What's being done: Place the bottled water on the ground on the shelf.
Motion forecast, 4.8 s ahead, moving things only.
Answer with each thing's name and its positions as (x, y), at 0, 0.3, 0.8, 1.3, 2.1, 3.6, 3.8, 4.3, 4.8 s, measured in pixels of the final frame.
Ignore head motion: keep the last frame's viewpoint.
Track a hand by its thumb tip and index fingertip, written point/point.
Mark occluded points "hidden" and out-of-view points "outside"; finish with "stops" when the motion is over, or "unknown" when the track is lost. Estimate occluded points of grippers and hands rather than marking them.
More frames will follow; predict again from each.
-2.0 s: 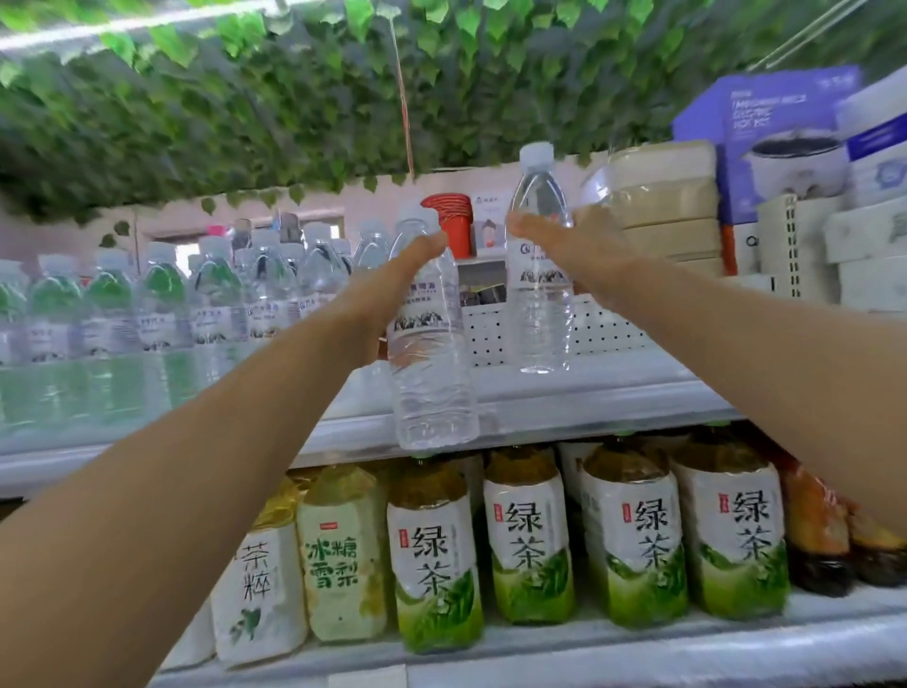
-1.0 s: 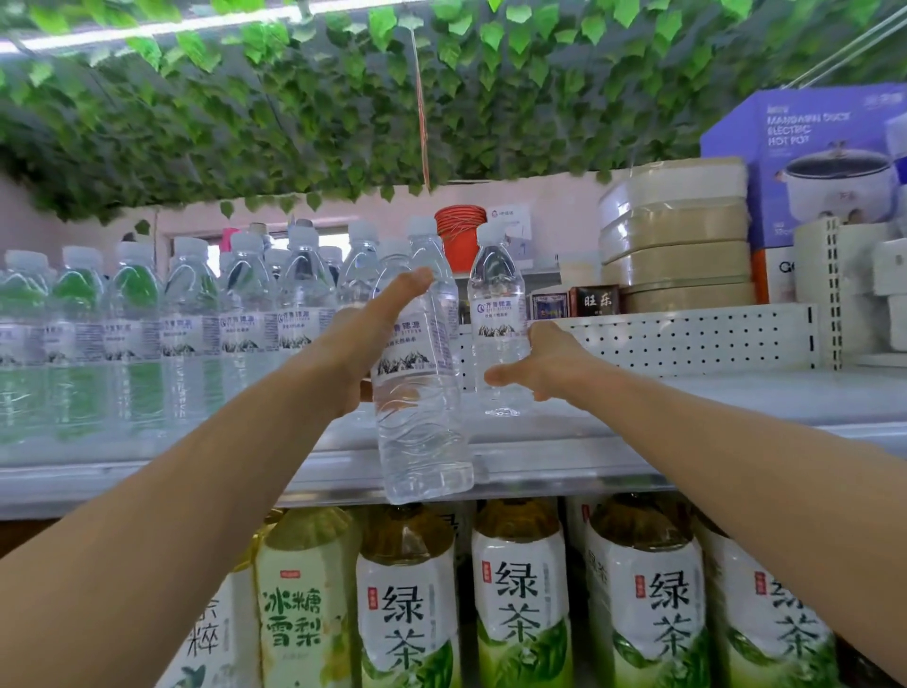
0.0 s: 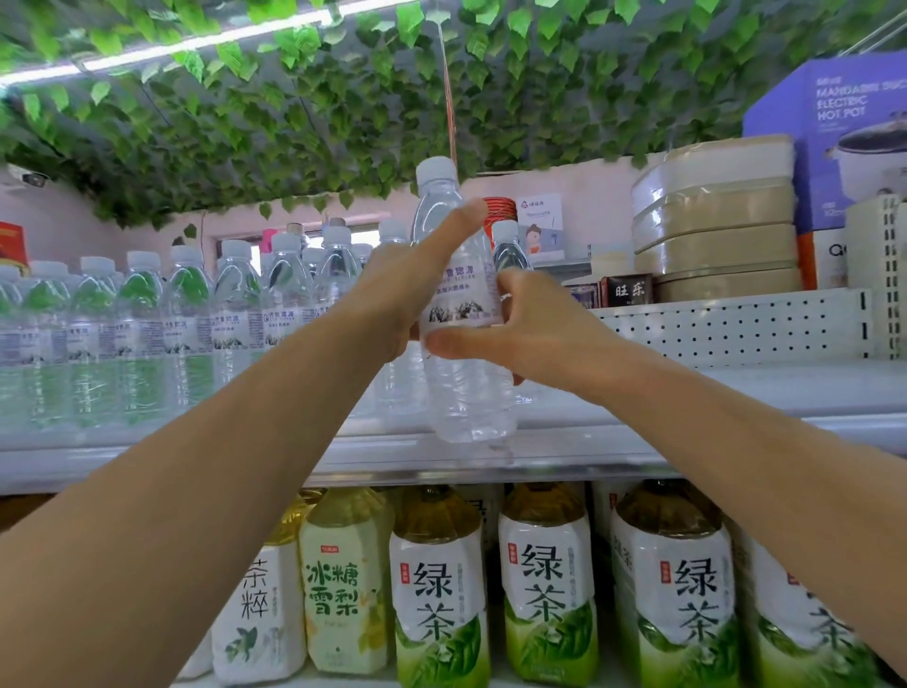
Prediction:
clear water bottle with white cap: (461, 301) (520, 283) (517, 303) (513, 308) (518, 291) stops
left hand: (484, 202)/(472, 262) (455, 229)/(432, 230) (471, 319)/(448, 236) (469, 320)/(447, 238) (529, 449)/(513, 391) outside outside outside outside
right hand: (421, 338)/(451, 310) (485, 320)/(515, 292) (489, 347)/(522, 313) (489, 347)/(505, 320) (576, 434)/(569, 388) outside outside outside outside

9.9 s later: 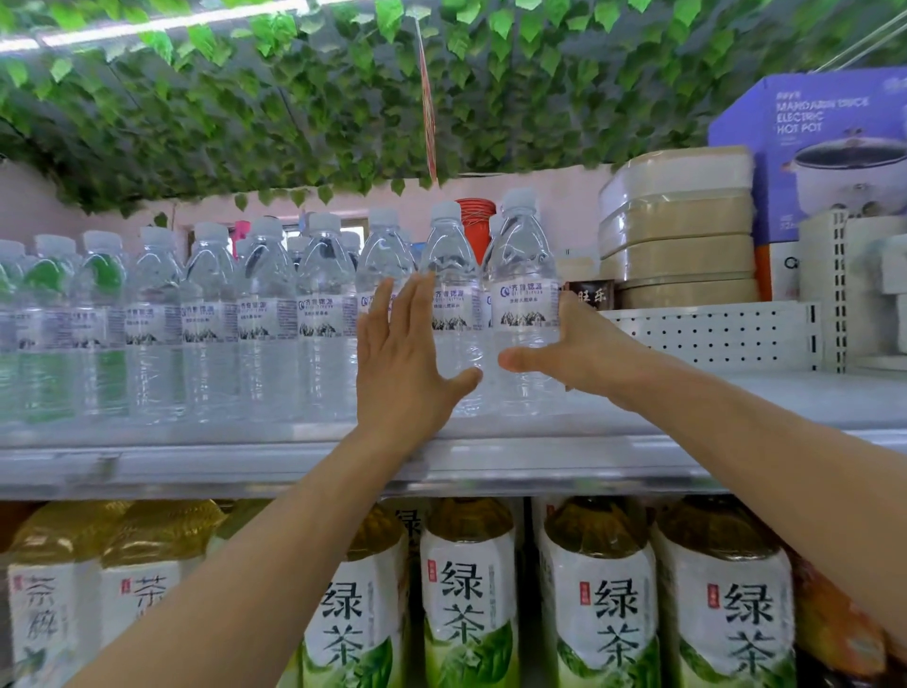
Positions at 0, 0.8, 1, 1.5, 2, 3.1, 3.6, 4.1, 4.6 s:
left hand: (481, 362)/(423, 268) (483, 367)/(423, 269) (493, 383)/(423, 271) (494, 385)/(422, 271) (465, 364)/(437, 310) outside unknown
right hand: (494, 354)/(524, 308) (483, 360)/(525, 305) (498, 408)/(535, 310) (496, 408)/(521, 328) (552, 360)/(555, 315) outside unknown

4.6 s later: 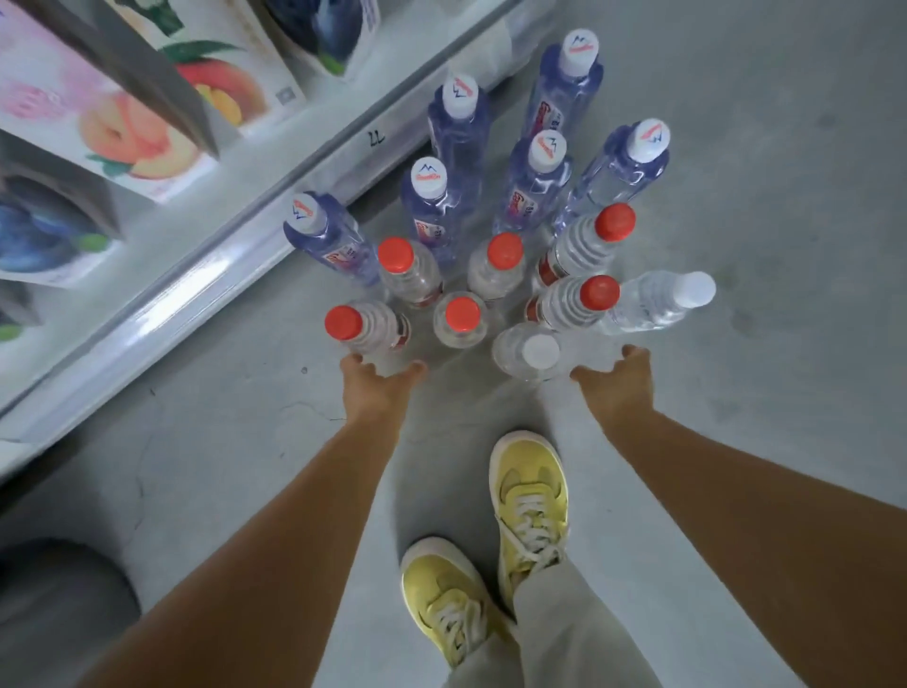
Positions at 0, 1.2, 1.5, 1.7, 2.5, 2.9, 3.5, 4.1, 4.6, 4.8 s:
clear water bottle with white cap: (652, 301) (785, 429) hidden hidden hidden hidden hidden hidden hidden hidden
clear water bottle with white cap: (527, 352) (534, 502) hidden hidden hidden hidden hidden hidden hidden hidden
left hand: (421, 362)/(368, 348) (533, 470)/(508, 393) unknown
right hand: (570, 365)/(622, 345) (699, 451)/(702, 343) unknown

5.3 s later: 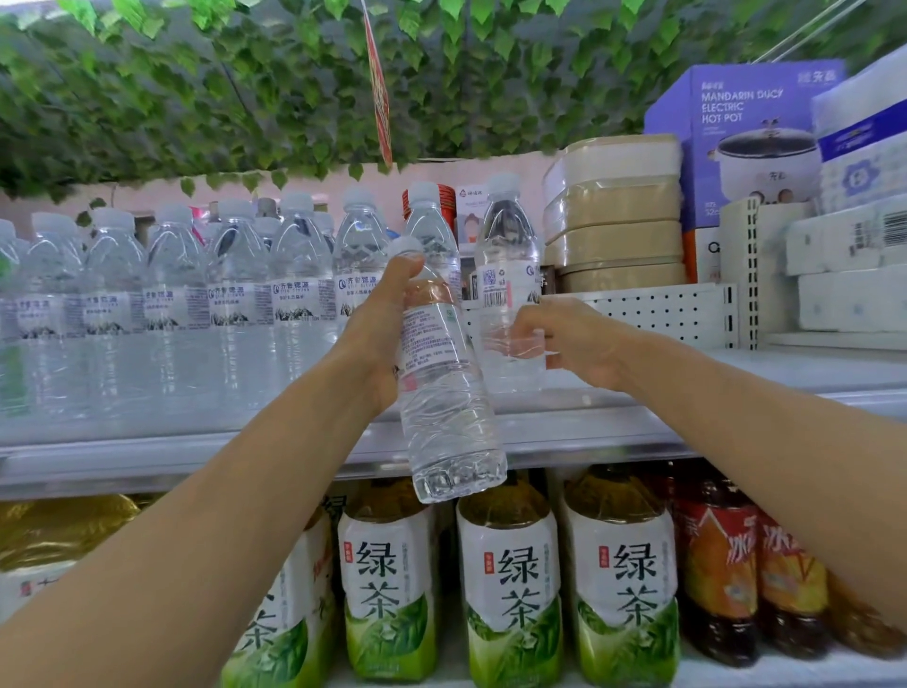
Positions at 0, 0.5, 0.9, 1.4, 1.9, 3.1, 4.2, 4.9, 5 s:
clear water bottle with white cap: (509, 284) (503, 288) (490, 292) (486, 278) hidden hidden hidden hidden hidden
clear water bottle with white cap: (441, 372) (427, 371) (406, 356) (427, 330) (488, 273) (505, 285) (494, 288) hidden hidden
left hand: (434, 258)/(448, 288) (418, 252)/(434, 283) (397, 239)/(418, 272) (414, 203)/(433, 243) (454, 141)/(462, 183) (461, 308)/(438, 209) (462, 312)/(435, 221) outside outside
right hand: (497, 338)/(501, 329) (490, 340)/(501, 323) (475, 342)/(492, 326) (472, 250)/(482, 282) (494, 328)/(466, 305) (479, 336)/(510, 292) (482, 339)/(519, 295) outside outside

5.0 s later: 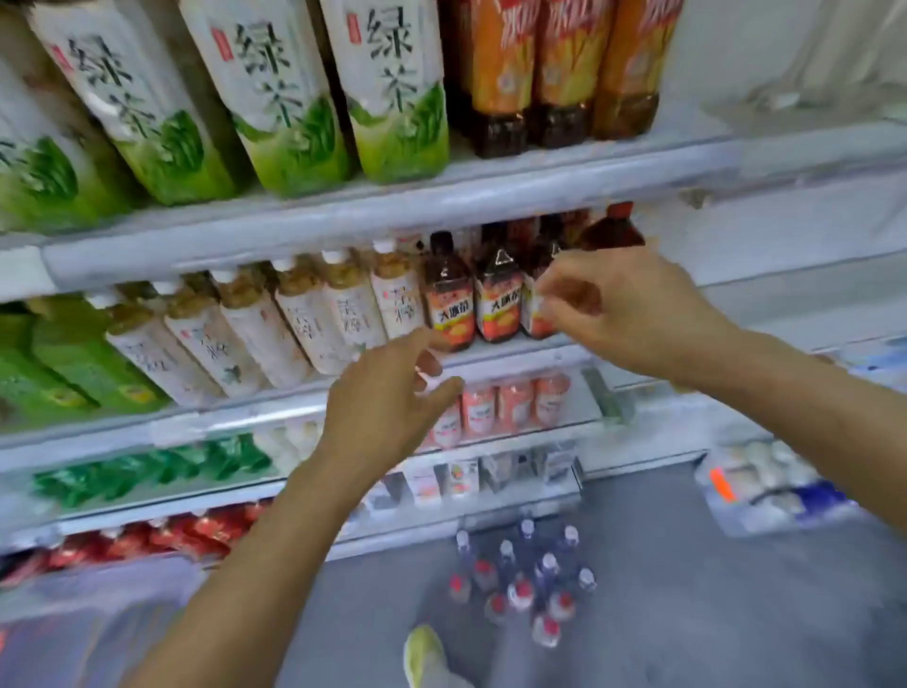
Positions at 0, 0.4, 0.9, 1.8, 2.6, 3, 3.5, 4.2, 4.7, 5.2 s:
red-capped water bottle with red label: (546, 630) (546, 630) (546, 630) (555, 622) (584, 479) (603, 344) outside outside outside outside
red-capped water bottle with red label: (496, 606) (496, 606) (496, 606) (502, 624) (518, 479) (498, 345) outside outside outside outside
left hand: (463, 378)/(456, 348) (498, 611)/(496, 595) (498, 643)/(479, 604) (514, 635)/(509, 608) (554, 423)/(534, 433) (539, 247)/(518, 291) outside outside outside outside
right hand: (541, 303)/(535, 298) (570, 573)/(567, 577) (547, 671)/(562, 645) (541, 624)/(548, 599) (562, 434)/(550, 433) (573, 291)/(549, 291) unknown

